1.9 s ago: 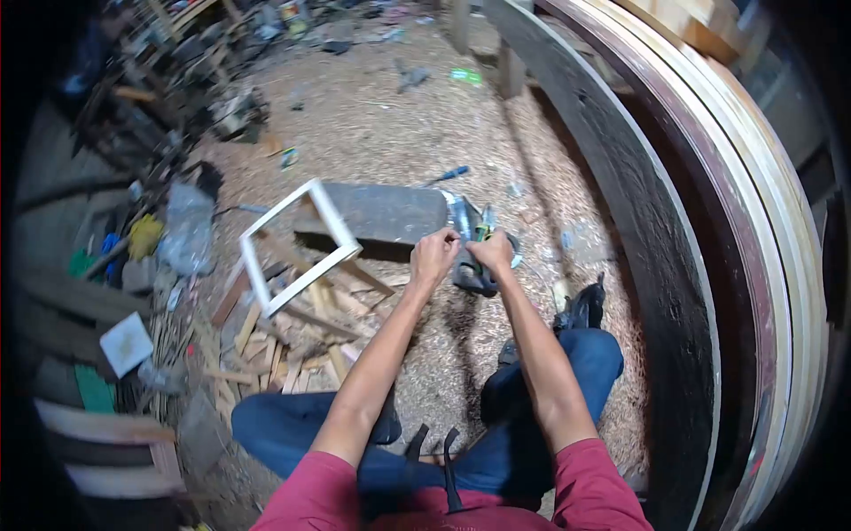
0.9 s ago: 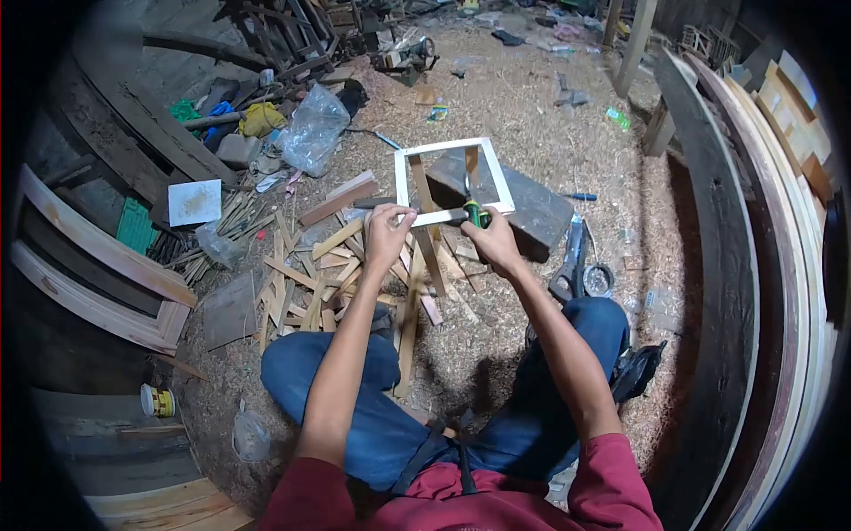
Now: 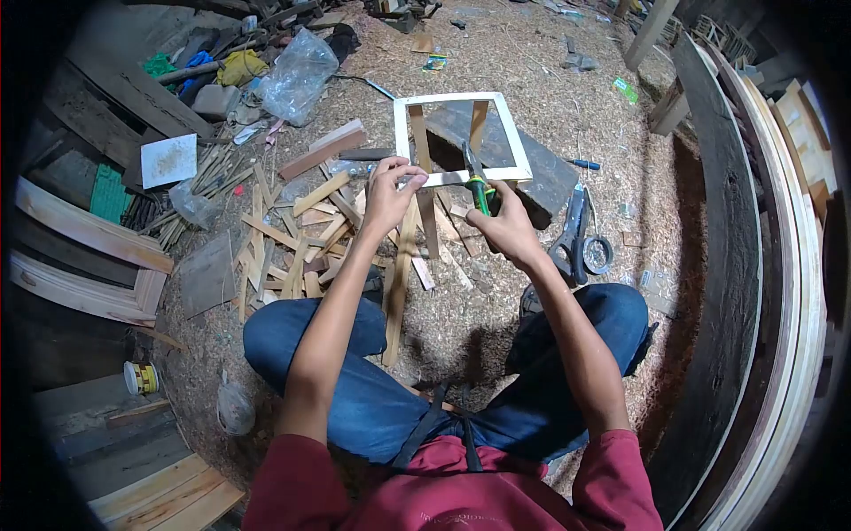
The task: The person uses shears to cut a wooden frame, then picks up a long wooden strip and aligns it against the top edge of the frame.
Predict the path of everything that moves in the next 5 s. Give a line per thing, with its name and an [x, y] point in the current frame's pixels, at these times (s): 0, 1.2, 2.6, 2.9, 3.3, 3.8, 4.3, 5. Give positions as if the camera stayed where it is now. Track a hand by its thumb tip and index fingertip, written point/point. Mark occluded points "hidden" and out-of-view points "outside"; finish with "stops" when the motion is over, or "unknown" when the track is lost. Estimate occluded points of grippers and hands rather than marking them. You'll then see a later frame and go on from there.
green-handled pliers: [476, 179] [425, 182] [437, 163] [430, 185] [430, 170] [438, 174] [449, 179] [445, 180]
left hand: [422, 180]/[420, 174] [413, 188]/[413, 176] [416, 198]/[416, 183] [415, 196]/[403, 177] [417, 199]/[402, 184] [417, 197]/[400, 183] [427, 187]/[426, 179] [428, 190]/[428, 182]
right hand: [469, 213]/[484, 186] [426, 212]/[447, 180] [439, 199]/[463, 170] [436, 216]/[457, 187] [433, 203]/[455, 175] [433, 206]/[456, 184] [439, 203]/[471, 184] [440, 209]/[467, 183]

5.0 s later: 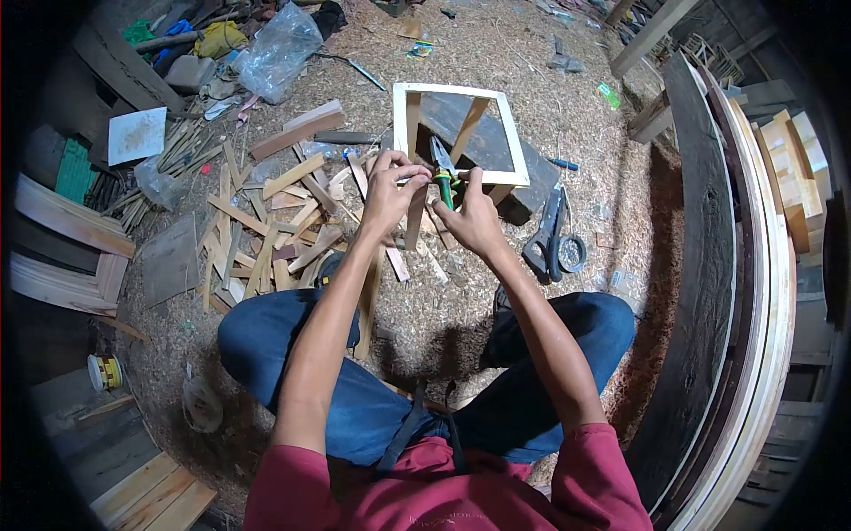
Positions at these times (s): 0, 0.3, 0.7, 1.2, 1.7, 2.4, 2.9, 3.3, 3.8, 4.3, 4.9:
left hand: [425, 182]/[424, 173] [418, 187]/[417, 172] [412, 182]/[403, 166] [409, 186]/[405, 172] [416, 186]/[410, 174] [427, 177]/[431, 171] [423, 189]/[420, 174] [409, 190]/[410, 175] [412, 184]/[412, 175] [413, 187]/[411, 179] [432, 185]/[434, 176]
right hand: [437, 203]/[466, 178] [443, 203]/[469, 178] [440, 204]/[465, 179] [432, 202]/[457, 181] [439, 190]/[462, 178] [438, 193]/[465, 176] [442, 195]/[468, 176] [433, 192]/[459, 163] [436, 195]/[461, 177] [434, 196]/[457, 180] [446, 187]/[477, 175]

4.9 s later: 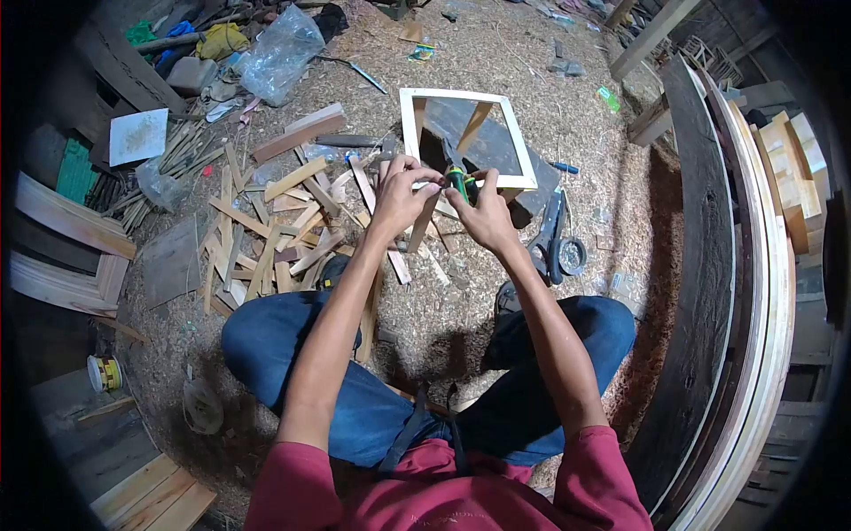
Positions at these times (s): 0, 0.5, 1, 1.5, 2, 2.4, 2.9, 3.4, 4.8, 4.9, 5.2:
green-handled pliers: [455, 171] [462, 167] [460, 174] [441, 179] [459, 148] [468, 147] [446, 187] [450, 179] [447, 194] [450, 180] [485, 158]
left hand: [435, 188]/[438, 179] [431, 188]/[434, 180] [425, 184]/[413, 166] [420, 188]/[415, 171] [420, 194]/[415, 176] [420, 195]/[414, 181] [420, 197]/[419, 179] [420, 192]/[417, 171] [422, 192]/[413, 181] [419, 193]/[412, 177] [429, 199]/[433, 171]
right hand: [450, 190]/[480, 179] [455, 188]/[485, 177] [454, 194]/[482, 181] [441, 202]/[469, 187] [450, 176]/[482, 167] [462, 171]/[489, 161] [443, 209]/[471, 195] [446, 196]/[478, 179] [445, 211]/[472, 188] [447, 200]/[476, 184] [478, 179]/[503, 181]

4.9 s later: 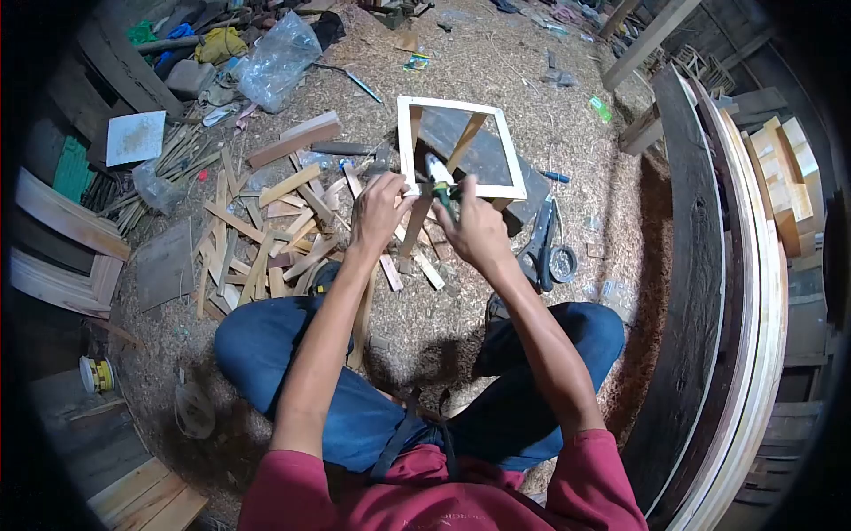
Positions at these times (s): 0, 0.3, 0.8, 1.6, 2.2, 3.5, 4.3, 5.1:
green-handled pliers: [441, 187] [476, 166] [534, 161] [533, 176] [533, 171] [532, 177] [540, 172] [536, 172]
left hand: [412, 200]/[405, 184] [421, 206]/[425, 178] [426, 192]/[418, 169] [403, 176]/[404, 163] [396, 173]/[395, 165] [395, 174]/[396, 177] [395, 169]/[401, 171] [396, 173]/[399, 171]
right hand: [439, 206]/[467, 191] [468, 187]/[493, 188] [519, 182]/[534, 192] [511, 202]/[524, 201] [508, 194]/[522, 194] [518, 203]/[532, 204] [522, 198]/[537, 197] [520, 199]/[535, 195]

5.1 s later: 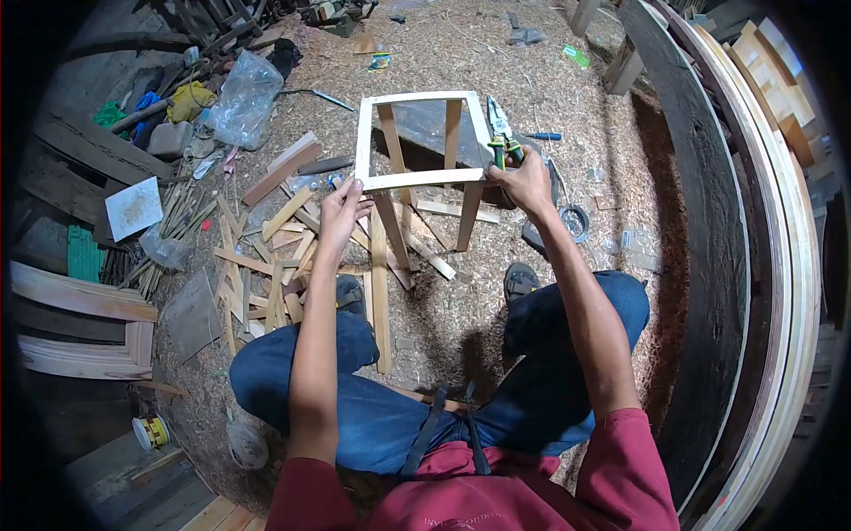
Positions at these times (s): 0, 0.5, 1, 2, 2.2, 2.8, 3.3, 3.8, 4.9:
green-handled pliers: [501, 138] [504, 139] [504, 142] [499, 144] [504, 141] [505, 142] [507, 142] [494, 174] [465, 303]
left hand: [357, 180]/[364, 177] [363, 183]/[367, 178] [363, 184]/[366, 180] [355, 184]/[356, 178] [358, 182]/[360, 177] [358, 181]/[359, 174] [360, 181]/[360, 174] [350, 214]/[346, 202] [396, 313]/[395, 312]
right hand: [490, 171]/[508, 162] [494, 170]/[512, 163] [495, 172]/[513, 166] [490, 176]/[510, 165] [493, 175]/[511, 164] [495, 174]/[512, 167] [496, 173]/[513, 169] [480, 200]/[504, 176] [454, 308]/[470, 305]

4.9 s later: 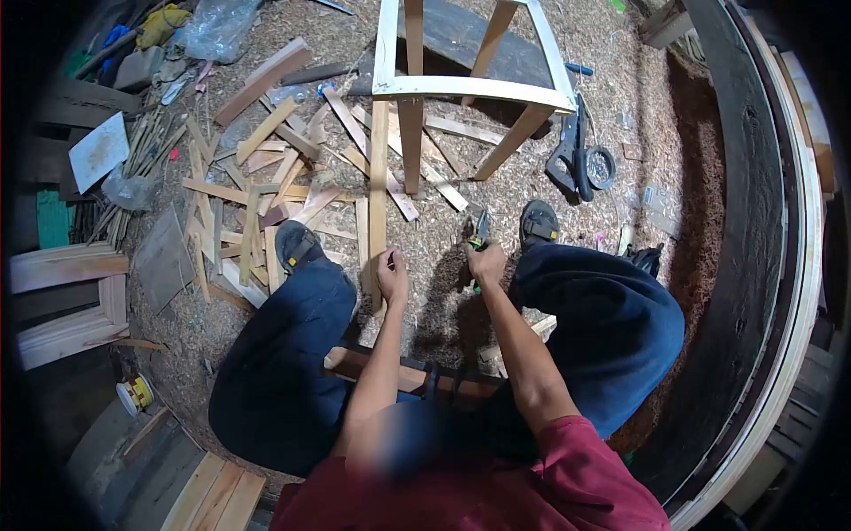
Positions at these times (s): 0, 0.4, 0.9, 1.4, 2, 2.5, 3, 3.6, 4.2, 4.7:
long pale wooden strip: [432, 177] [432, 177] [459, 183] [532, 173] [512, 145] [522, 118] [510, 112] [521, 108] [516, 114] [530, 120]
left hand: [397, 250]/[395, 248] [414, 233]/[412, 236] [413, 221]/[413, 224] [434, 193]/[419, 181] [381, 161]/[377, 143] [387, 128]/[384, 118] [365, 115]/[352, 100] [375, 106]/[365, 92] [368, 116]/[359, 103] [379, 129]/[365, 108]
right hand: [467, 248]/[484, 245] [461, 211]/[470, 208] [507, 217]/[510, 220] [643, 169]/[638, 175] [678, 148]/[668, 166] [668, 134]/[653, 147] [644, 134]/[638, 137] [646, 135]/[643, 137] [651, 139]/[650, 139] [650, 148]/[658, 138]

